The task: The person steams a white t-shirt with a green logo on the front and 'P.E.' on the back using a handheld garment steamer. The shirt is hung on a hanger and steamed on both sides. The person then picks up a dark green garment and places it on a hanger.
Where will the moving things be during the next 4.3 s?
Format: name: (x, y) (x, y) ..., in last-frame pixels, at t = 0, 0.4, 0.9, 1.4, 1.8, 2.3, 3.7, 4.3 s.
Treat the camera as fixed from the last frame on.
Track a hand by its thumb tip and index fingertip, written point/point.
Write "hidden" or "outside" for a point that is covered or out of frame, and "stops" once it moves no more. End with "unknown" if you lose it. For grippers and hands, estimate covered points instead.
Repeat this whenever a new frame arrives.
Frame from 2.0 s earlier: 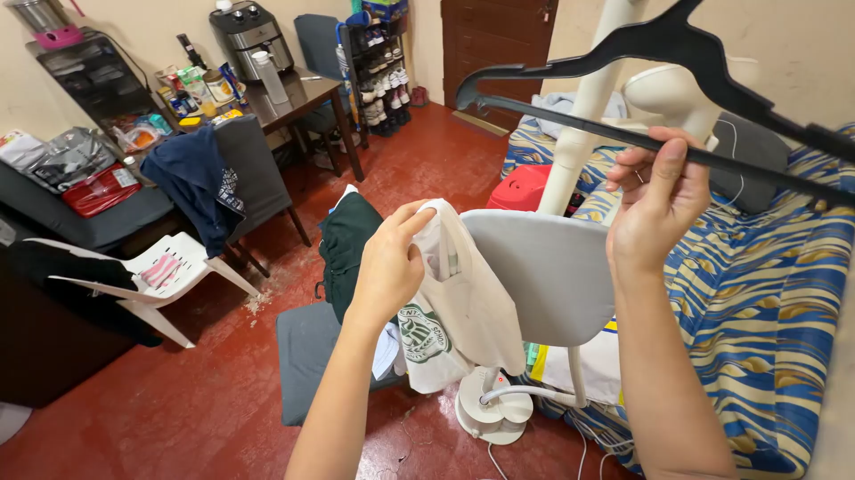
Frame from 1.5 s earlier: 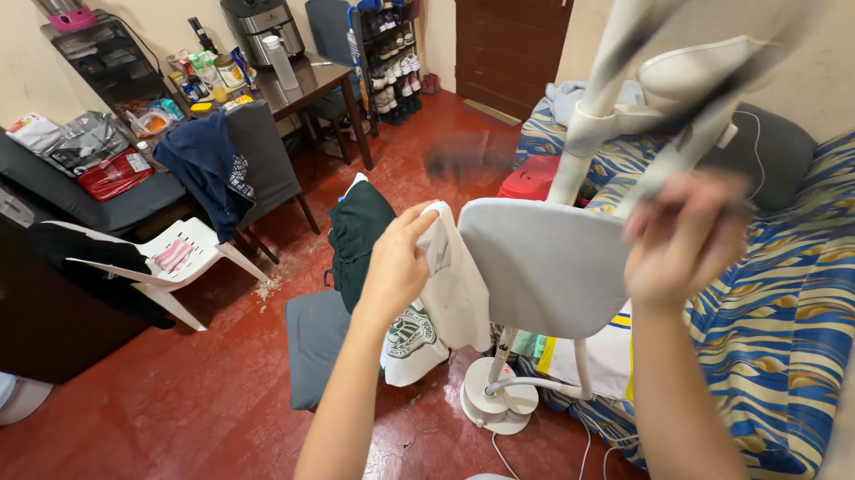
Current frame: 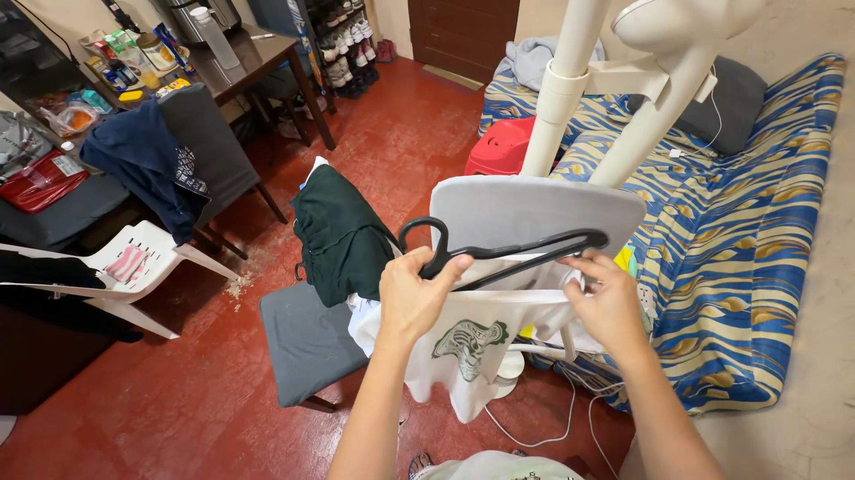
white t-shirt with green logo: (474, 340) (502, 326) (484, 330) (520, 303) (556, 278) (596, 260) (538, 267) (542, 265)
black plastic hanger: (468, 260) (468, 272) (491, 269) (539, 221) (606, 162) (683, 108) (523, 138) (539, 159)
left hand: (463, 256)/(442, 281) (434, 256)/(441, 265) (479, 253)/(484, 251) (458, 213)/(467, 197) (456, 204)/(450, 199) (408, 165)/(401, 165) (440, 181)/(433, 174) (454, 167)/(452, 164)
right hand: (570, 284)/(561, 259) (592, 291)/(569, 253) (564, 283)/(548, 258) (596, 240)/(602, 227) (664, 190)/(665, 182) (747, 151)/(745, 150) (736, 166)/(739, 166) (684, 191)/(687, 184)

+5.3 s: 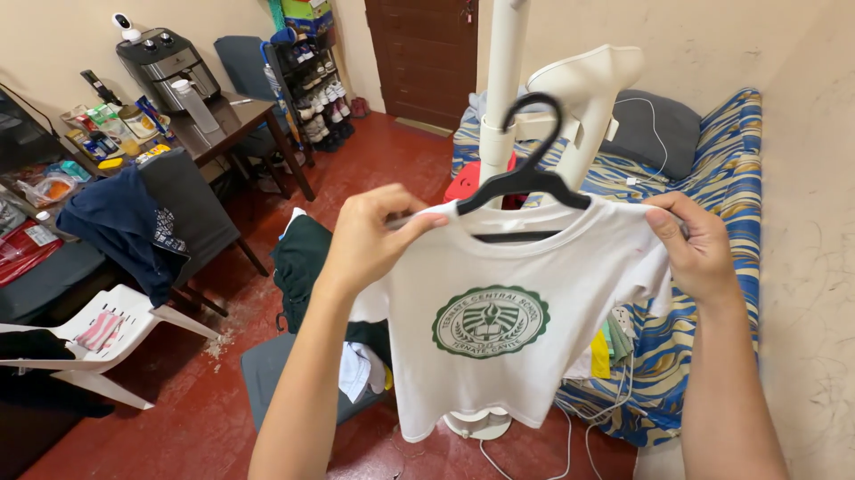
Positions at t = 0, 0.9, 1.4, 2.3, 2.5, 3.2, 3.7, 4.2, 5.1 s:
white t-shirt with green logo: (497, 304) (482, 236) (485, 233) (487, 233) (491, 232) (511, 252) (489, 225) (484, 236) (463, 248)
black plastic hanger: (526, 180) (500, 93) (506, 83) stops
left hand: (443, 218)/(426, 215) (360, 109)/(379, 142) (353, 226)/(356, 189) (333, 232)/(313, 209) (325, 274)/(297, 227) (342, 290)/(286, 265) (455, 335)/(436, 343) (462, 344)/(462, 346) (438, 367)/(436, 366)
right hand: (650, 215)/(647, 218) (624, 126)/(620, 128) (645, 207)/(647, 182) (641, 222)/(651, 206) (628, 213)/(635, 202) (686, 204)/(703, 201) (563, 304)/(575, 281) (547, 333)/(550, 337) (590, 245)/(588, 228)

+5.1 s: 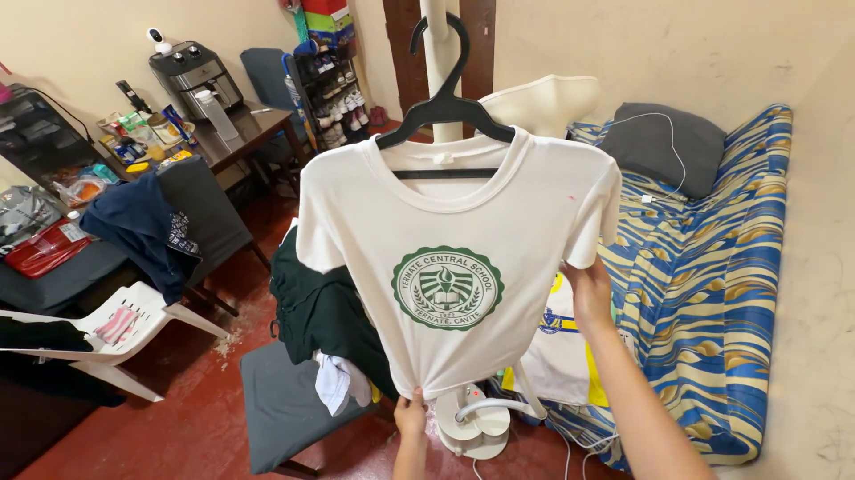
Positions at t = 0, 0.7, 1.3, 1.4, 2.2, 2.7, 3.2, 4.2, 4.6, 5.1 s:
white t-shirt with green logo: (452, 260) (462, 261) (452, 252) (446, 253) (400, 259) (397, 259) (355, 267) (341, 262) (347, 263) (352, 264)
white handheld garment steamer head: (545, 104) (574, 96) (738, 279) (663, 267) (323, 271) (251, 280) (206, 259) (209, 282) (212, 281) (204, 264)
left hand: (419, 380)/(419, 379) (411, 285)/(372, 268) (276, 233)/(299, 218) (274, 260)/(279, 235) (208, 285)/(217, 293) (247, 299)/(229, 293) (214, 301)/(197, 251) (204, 310)/(170, 247) stops
right hand: (572, 264)/(573, 246) (591, 217)/(575, 210) (731, 346)/(696, 324) (671, 349)/(650, 322) (441, 350)/(456, 335) (395, 358)/(415, 351) (370, 342)/(391, 330) (362, 359)/(383, 347) (358, 359)/(379, 348) (360, 346)/(384, 335)

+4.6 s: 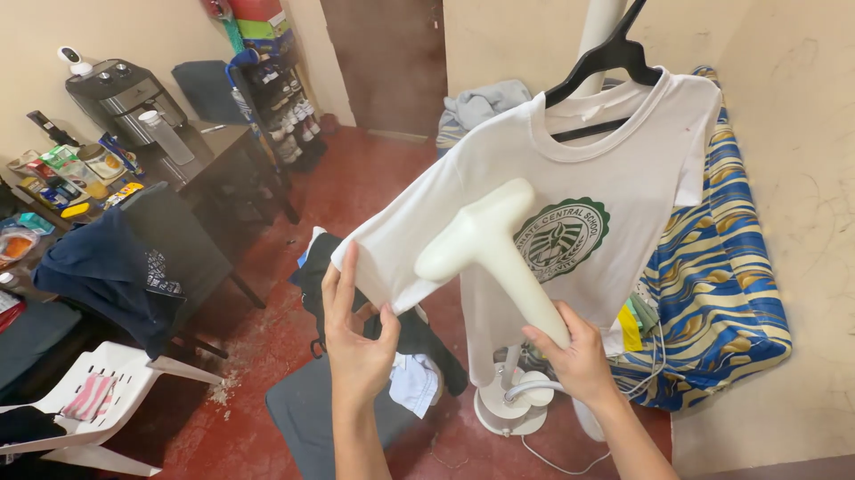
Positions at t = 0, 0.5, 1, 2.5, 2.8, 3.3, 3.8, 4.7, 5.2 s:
white handheld garment steamer head: (492, 247) (495, 226) (507, 249) (516, 317) (530, 275) (516, 286) (514, 274) (517, 286) (524, 346)
left hand: (390, 308)/(355, 243) (387, 309)/(353, 246) (367, 290)/(347, 233) (493, 359)/(496, 360) (516, 375)/(518, 373) (457, 340)/(472, 339) (469, 368)/(474, 361) (462, 373)/(464, 368) (436, 351)/(432, 341)
right hand: (524, 329)/(535, 315) (530, 314)/(542, 300) (524, 327)/(538, 312) (527, 380)/(544, 363) (528, 345)/(547, 330) (522, 349)/(539, 336) (518, 338)/(535, 322) (522, 346)/(538, 333) (540, 404)/(557, 389)

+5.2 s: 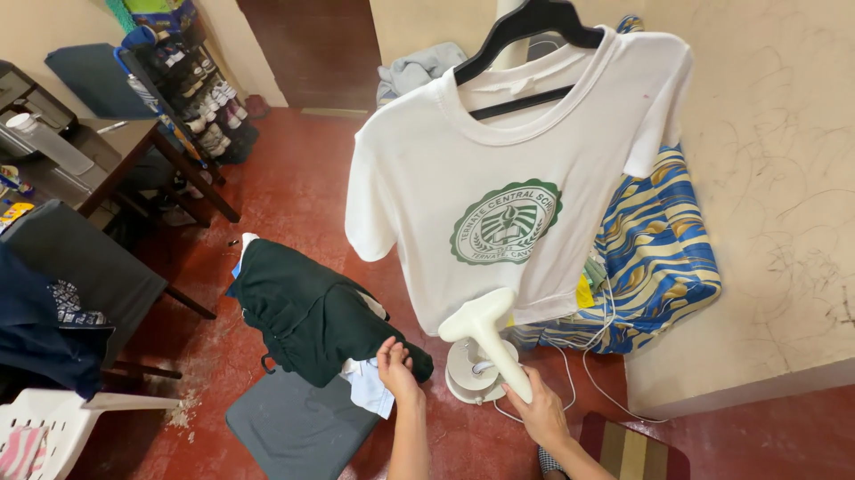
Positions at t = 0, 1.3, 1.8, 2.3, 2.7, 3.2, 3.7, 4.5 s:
white t-shirt with green logo: (510, 189) (478, 199) (481, 193) (474, 195) (492, 197) (488, 191) (488, 188) (486, 177)
white handheld garment steamer head: (484, 329) (506, 298) (557, 273) (587, 241) (557, 244) (514, 247) (519, 239) (508, 252)
left hand: (397, 346)/(392, 336) (378, 290)/(377, 291) (419, 332)/(413, 326) (511, 299)/(508, 305) (533, 308)/(528, 322) (478, 326)/(470, 322) (497, 330)/(495, 334) (475, 346)/(469, 341)
right hand: (504, 385)/(520, 366) (525, 357)/(537, 343) (554, 337)/(570, 330) (587, 314)/(599, 298) (568, 315)/(578, 299) (528, 303)/(539, 289) (526, 300)/(541, 287) (515, 312)/(528, 306)

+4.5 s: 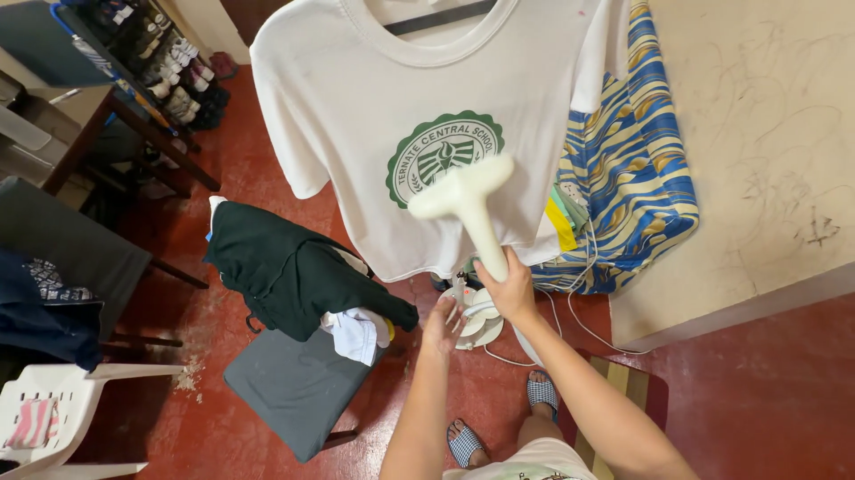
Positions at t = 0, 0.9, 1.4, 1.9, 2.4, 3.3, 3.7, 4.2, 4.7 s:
white t-shirt with green logo: (444, 127) (445, 136) (435, 143) (437, 148) (436, 145) (429, 145) (428, 145) (405, 145) (396, 143)
white handheld garment steamer head: (469, 204) (530, 205) (489, 230) (473, 223) (481, 260) (448, 245) (478, 267) (484, 166) (460, 260)
left hand: (451, 299)/(446, 294) (503, 267)/(500, 267) (474, 290)/(466, 284) (416, 290)/(404, 289) (376, 292)/(381, 288) (355, 300)/(365, 296) (351, 303)/(360, 298) (308, 313)/(316, 306) (297, 310)/(306, 303)
right hand: (478, 264)/(492, 256) (527, 267)/(538, 253) (504, 276)/(517, 269) (486, 268)/(496, 257) (496, 303)/(507, 294) (470, 291)/(478, 280) (493, 311)/(505, 301) (483, 230)/(494, 219) (483, 303)/(491, 289)

